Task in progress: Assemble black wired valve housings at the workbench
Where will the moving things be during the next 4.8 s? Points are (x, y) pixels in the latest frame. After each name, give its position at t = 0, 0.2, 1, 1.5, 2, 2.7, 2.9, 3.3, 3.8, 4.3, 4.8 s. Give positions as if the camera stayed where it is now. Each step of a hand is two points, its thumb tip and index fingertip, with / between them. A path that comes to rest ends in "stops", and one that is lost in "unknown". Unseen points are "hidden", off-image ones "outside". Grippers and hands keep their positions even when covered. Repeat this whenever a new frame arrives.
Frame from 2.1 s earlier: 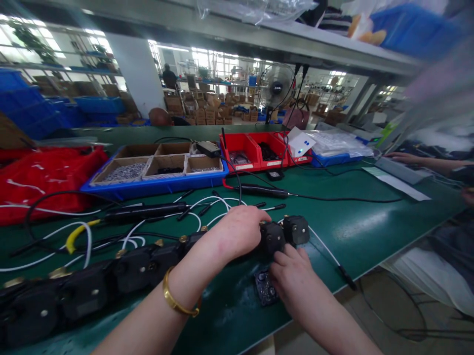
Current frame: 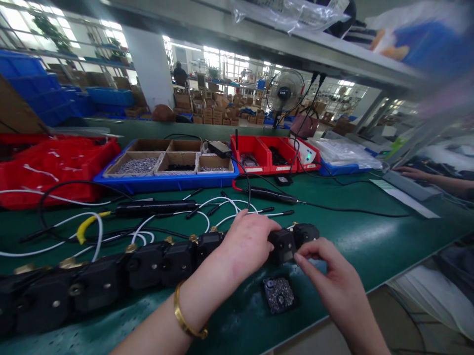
left hand: (268, 242)/(281, 235) (254, 235)/(265, 224) (245, 236)/(259, 231) (238, 236)/(254, 233) (234, 238)/(248, 234) (243, 236)/(251, 235) stops
right hand: (295, 257)/(295, 262) (291, 286)/(286, 289) (285, 285)/(282, 291) (283, 272)/(281, 276) (262, 256)/(261, 253) (263, 242)/(259, 239) (263, 241)/(259, 235) (264, 240)/(259, 238) (262, 241)/(257, 244) (258, 242)/(253, 244) (259, 240)/(257, 243)

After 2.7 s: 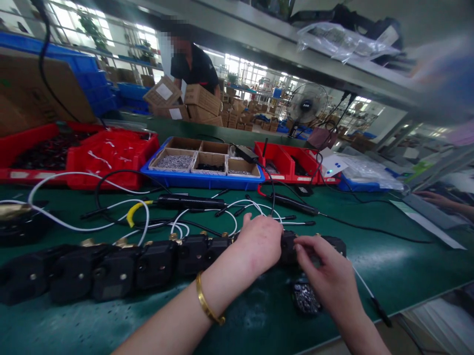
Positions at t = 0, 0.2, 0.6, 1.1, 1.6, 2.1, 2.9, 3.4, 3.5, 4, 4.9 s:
left hand: (278, 239)/(282, 239) (277, 239)/(282, 240) (277, 238)/(281, 242) (276, 238)/(281, 241) (277, 238)/(281, 241) (277, 238)/(281, 241) (263, 236)/(272, 237) (262, 238)/(271, 239) stops
right hand: (299, 247)/(293, 244) (299, 246)/(293, 240) (299, 245)/(293, 243) (296, 246)/(290, 249) (290, 247)/(284, 248) (290, 245)/(288, 248) (310, 292)/(304, 292) (306, 290)/(305, 292) stops

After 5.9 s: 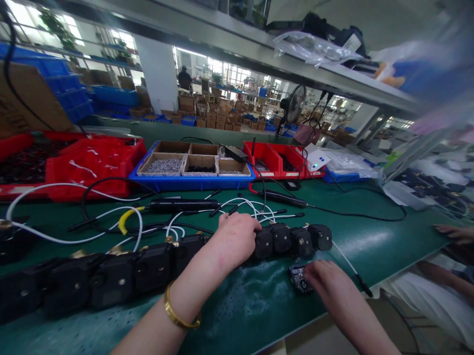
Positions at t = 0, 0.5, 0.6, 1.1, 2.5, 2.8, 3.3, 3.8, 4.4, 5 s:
left hand: (252, 233)/(262, 234) (251, 235)/(261, 233) (251, 235)/(261, 232) (251, 237)/(260, 237) (238, 234)/(246, 239) (237, 234)/(245, 237) (231, 235)/(245, 234) (231, 236)/(238, 243) (231, 236)/(240, 240) (231, 238)/(240, 239)
right hand: (305, 272)/(307, 281) (272, 246)/(272, 252) (267, 243)/(266, 248) (261, 243)/(260, 247) (307, 254)/(304, 257) (290, 269)/(292, 277) (246, 248)/(243, 255) (242, 244)/(242, 248) (240, 245)/(245, 241) (239, 246)/(244, 238)

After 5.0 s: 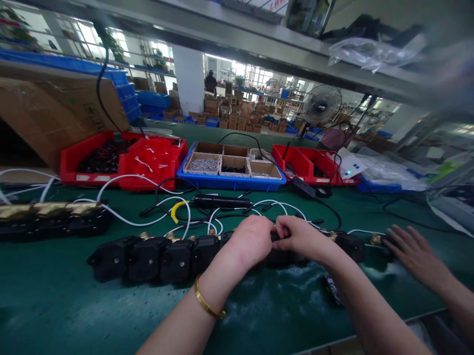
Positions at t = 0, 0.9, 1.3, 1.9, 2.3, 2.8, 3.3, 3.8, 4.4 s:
black wired valve housing: hidden (262, 253) (260, 254) (253, 255) (249, 256) (248, 257) (253, 255) stops
left hand: (270, 237)/(277, 240) (254, 240)/(260, 235) (254, 240)/(260, 238) (245, 241)/(258, 240) (245, 242)/(258, 241) (243, 246)/(257, 252) (240, 244)/(256, 241) (208, 255)/(218, 246) (207, 260)/(216, 256)
right hand: (276, 247)/(282, 239) (344, 282)/(339, 288) (342, 274)/(340, 280) (257, 253)/(253, 259) (253, 254)/(250, 261) (253, 245)/(256, 253) (292, 255)/(292, 253) (266, 347)/(258, 346) (245, 348)/outside

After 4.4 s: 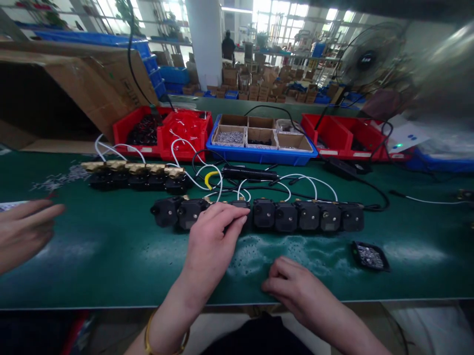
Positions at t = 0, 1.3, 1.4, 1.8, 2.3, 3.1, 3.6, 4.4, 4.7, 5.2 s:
black wired valve housing: (286, 217) (286, 217) (286, 217) (286, 217) (276, 219) (279, 217) (285, 216) stops
left hand: (242, 216)/(250, 213) (251, 207)/(259, 206) (254, 207)/(262, 205) (268, 208)/(279, 204) (269, 207)/(280, 208) (266, 210)/(279, 207) (255, 214)/(266, 206) (255, 212)/(266, 206) (268, 212)/(280, 200) (275, 213)/(284, 212)
right hand: (273, 287)/(264, 296) (276, 291)/(271, 298) (276, 289)/(272, 296) (287, 221)/(287, 227) (280, 212)/(285, 212) (292, 204)/(291, 209) (332, 269)/(327, 266) (372, 251)/(374, 255) (302, 225)/(300, 233) (285, 214)/(280, 219)

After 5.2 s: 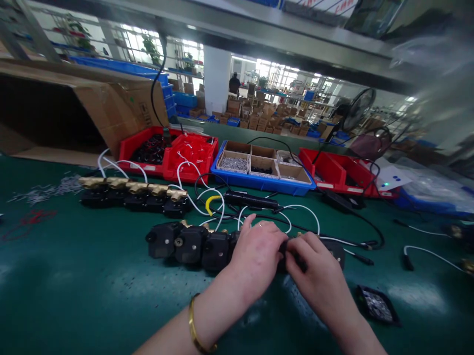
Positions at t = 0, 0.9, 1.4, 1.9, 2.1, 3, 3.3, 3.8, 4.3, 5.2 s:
black wired valve housing: (291, 253) (291, 253) (291, 253) (291, 253) (291, 253) (307, 249) (314, 248) stops
left hand: (280, 249)/(289, 248) (280, 242)/(289, 246) (280, 245)/(288, 247) (279, 247)/(285, 246) (278, 248)/(286, 243) (297, 245)/(303, 240) (304, 244)/(309, 239) (272, 224)/(287, 214) (226, 231)/(239, 219) (252, 245)/(262, 239)
right hand: (291, 251)/(286, 257) (293, 261)/(281, 250) (291, 249)/(289, 256) (298, 248)/(293, 254) (353, 267)/(349, 270) (370, 297)/(367, 301) (369, 296)/(365, 300) (370, 293)/(364, 291) (360, 291)/(352, 292) (331, 265)/(319, 230)

